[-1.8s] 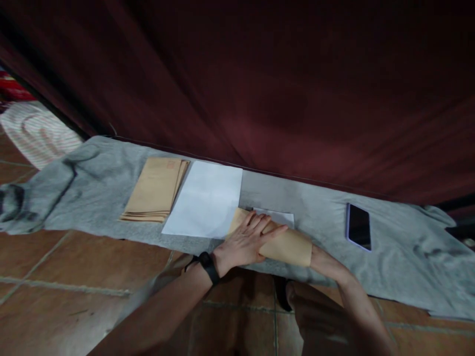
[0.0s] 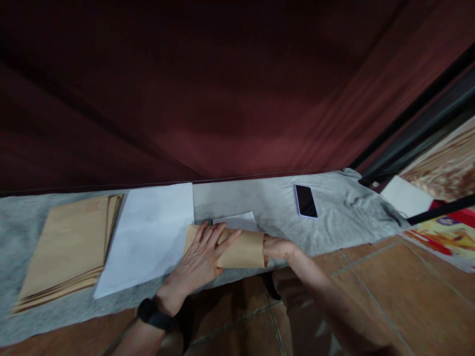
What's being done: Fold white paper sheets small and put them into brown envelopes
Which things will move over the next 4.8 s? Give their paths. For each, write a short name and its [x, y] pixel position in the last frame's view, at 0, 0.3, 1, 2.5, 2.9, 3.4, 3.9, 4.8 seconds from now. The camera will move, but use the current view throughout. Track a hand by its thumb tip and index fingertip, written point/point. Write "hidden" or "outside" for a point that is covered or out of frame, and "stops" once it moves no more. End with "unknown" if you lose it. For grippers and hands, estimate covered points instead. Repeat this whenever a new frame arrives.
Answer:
brown envelope: [226, 247] [222, 244] [198, 232] [196, 230] [208, 229] [213, 230] [215, 231] [226, 213]
folded white paper: [235, 222] [235, 222] [235, 234] [250, 215] [251, 219] [250, 212] hidden hidden
left hand: [218, 260]/[237, 233] [218, 256]/[236, 230] [203, 244]/[201, 211] [205, 241]/[200, 209] [215, 244]/[213, 211] [220, 245]/[217, 212] [221, 244]/[219, 212] [226, 235]/[216, 208]

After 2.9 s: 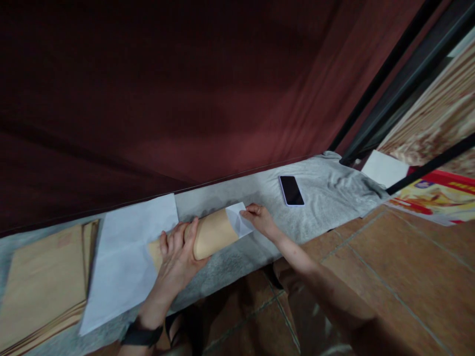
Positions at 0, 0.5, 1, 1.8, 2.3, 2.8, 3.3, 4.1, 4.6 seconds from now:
brown envelope: [194, 239] [200, 239] [202, 239] [209, 220] [207, 214] [219, 213] [218, 211] [223, 218] [224, 221]
left hand: [205, 252]/[196, 220] [211, 252]/[201, 219] [212, 251]/[203, 219] [213, 241]/[197, 217] [225, 233]/[219, 229] [222, 232]/[214, 223] [226, 238]/[212, 221] [227, 220]/[226, 206] [226, 200]/[227, 189]
right hand: [241, 212]/[243, 221] [231, 218]/[233, 227] [232, 223]/[233, 230] unknown

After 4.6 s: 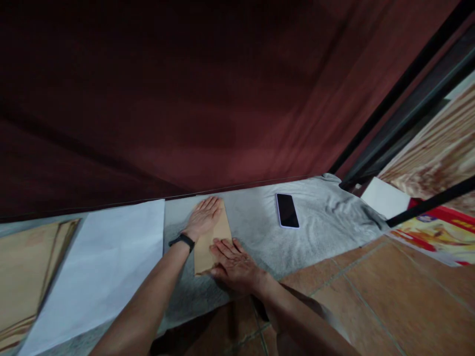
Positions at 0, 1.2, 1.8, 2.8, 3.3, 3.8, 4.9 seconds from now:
brown envelope: [212, 236] [212, 231] [213, 232] [213, 230] [233, 220] [227, 224] [240, 217]
left hand: [218, 213]/[221, 202] [209, 264]/[218, 252] [203, 263]/[200, 245] [210, 260]/[198, 244] [216, 248]/[215, 245] [222, 259]/[219, 250] [234, 251]/[228, 248]
right hand: [212, 272]/[210, 250] [230, 256]/[224, 254] [216, 289]/[218, 258] [217, 272]/[225, 247] [236, 234]/[225, 245] unknown

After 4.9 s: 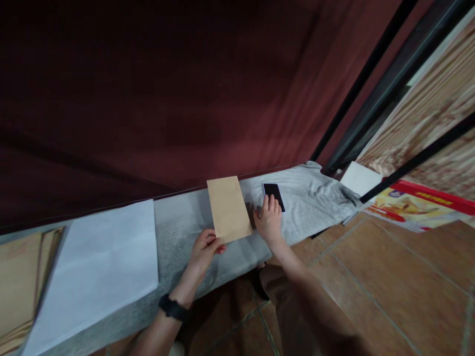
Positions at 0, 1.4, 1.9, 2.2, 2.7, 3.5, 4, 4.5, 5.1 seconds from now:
brown envelope: [229, 208] [251, 211] stops
white paper sheet: [93, 267] [93, 267] [93, 269] [87, 273] [84, 274] [98, 270] [172, 244] [203, 242] [202, 238]
left hand: [225, 238]/[219, 237] [252, 232]/[246, 233] [175, 264]/[152, 250] [159, 286]/[150, 269] [141, 298]/[151, 278] [149, 279]/[157, 279] [183, 264]/[187, 258] [182, 251]/[177, 239] [187, 250]/[186, 241]
right hand: [257, 212]/[266, 198] [265, 210]/[273, 196] [206, 247]/[202, 230] [186, 252]/[181, 240] [179, 251]/[172, 242] [173, 242]/[167, 242] [199, 230]/[202, 227] unknown

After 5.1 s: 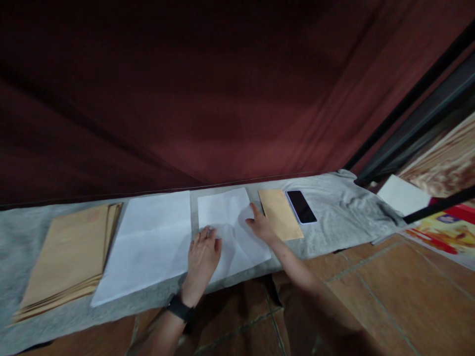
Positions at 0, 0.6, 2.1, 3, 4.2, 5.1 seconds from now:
white paper sheet: [229, 230] [228, 231] [228, 231] [226, 235] [223, 225] [223, 220]
left hand: [216, 240]/[215, 231] [229, 230]/[231, 214] [240, 262]/[238, 240] [202, 262]/[209, 259] [204, 226]/[198, 237] [202, 222]/[198, 232]
right hand: [249, 220]/[252, 204] [231, 221]/[228, 209] [230, 235]/[227, 222] [260, 241]/[244, 237] [246, 222]/[249, 229] [244, 215]/[249, 218]

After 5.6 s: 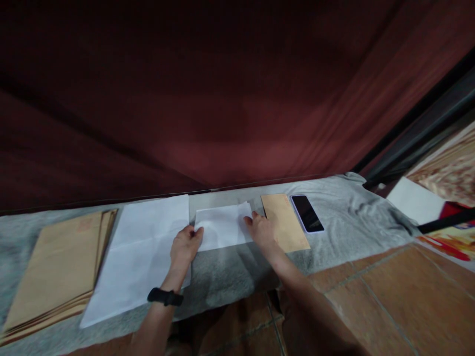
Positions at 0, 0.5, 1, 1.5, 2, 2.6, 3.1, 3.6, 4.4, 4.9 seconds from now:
left hand: [201, 229]/[198, 238] [201, 231]/[196, 232] [202, 231]/[194, 229] [219, 229]/[215, 218] [225, 231]/[218, 218] [219, 234]/[212, 220] [214, 240]/[215, 222] [219, 242]/[212, 226] [216, 254]/[225, 240] [208, 252]/[222, 235]
right hand: [247, 219]/[253, 217] [248, 217]/[252, 211] [223, 230]/[225, 216] [224, 233]/[224, 218] [229, 231]/[227, 217] [244, 221]/[246, 209] [214, 223]/[214, 214] [240, 215]/[242, 204] [238, 214]/[241, 204] [249, 215]/[248, 215]

